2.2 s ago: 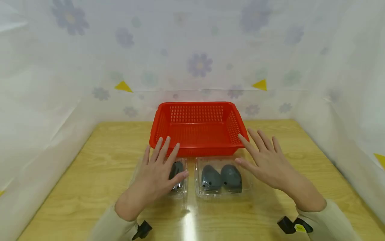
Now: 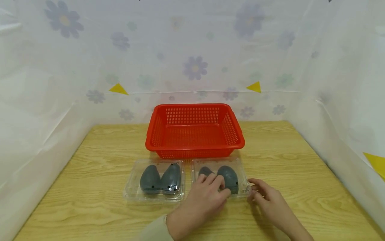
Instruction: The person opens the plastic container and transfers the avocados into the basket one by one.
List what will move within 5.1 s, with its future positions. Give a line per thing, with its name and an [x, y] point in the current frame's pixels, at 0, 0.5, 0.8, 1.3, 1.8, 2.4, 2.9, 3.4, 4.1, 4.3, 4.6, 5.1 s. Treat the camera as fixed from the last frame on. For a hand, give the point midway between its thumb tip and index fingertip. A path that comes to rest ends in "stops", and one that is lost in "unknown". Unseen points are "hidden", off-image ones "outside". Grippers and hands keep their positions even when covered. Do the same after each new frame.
left hand: [227, 194] [233, 192] [238, 189] [249, 191] [254, 189] [256, 190] [254, 192] [253, 194] [252, 189] [236, 182] [219, 177] [218, 171]
right hand: [251, 186] [249, 193] [250, 195] [252, 195] stops

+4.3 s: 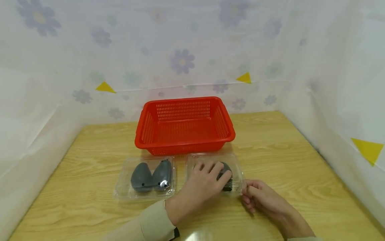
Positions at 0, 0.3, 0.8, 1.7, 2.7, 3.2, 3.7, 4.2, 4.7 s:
dark green avocado: [224, 175] [224, 175] [224, 175] [224, 175] [224, 175] [204, 180] [205, 182] [205, 184] [207, 181]
left hand: [227, 176] [211, 171] [208, 165] [182, 152] [204, 180] [202, 181] stops
right hand: [246, 194] [245, 193] [246, 195] [246, 195] [227, 172] [214, 177] [213, 179] [212, 182] [216, 177]

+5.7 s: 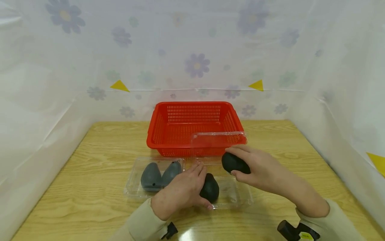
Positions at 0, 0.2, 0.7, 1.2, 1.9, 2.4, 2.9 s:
dark green avocado: [236, 164] [236, 161] [239, 150] [238, 138] [229, 121] [224, 116] [221, 121]
right hand: [230, 163] [230, 160] [232, 149] [232, 137] [224, 119] [220, 114] [218, 120]

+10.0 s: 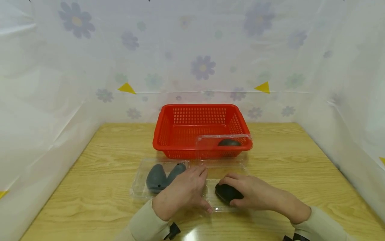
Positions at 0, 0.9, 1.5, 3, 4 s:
dark green avocado: [229, 193] [235, 185] [241, 174] [240, 130] [239, 100]
right hand: [226, 196] [232, 185] [237, 174] [236, 130] [237, 99]

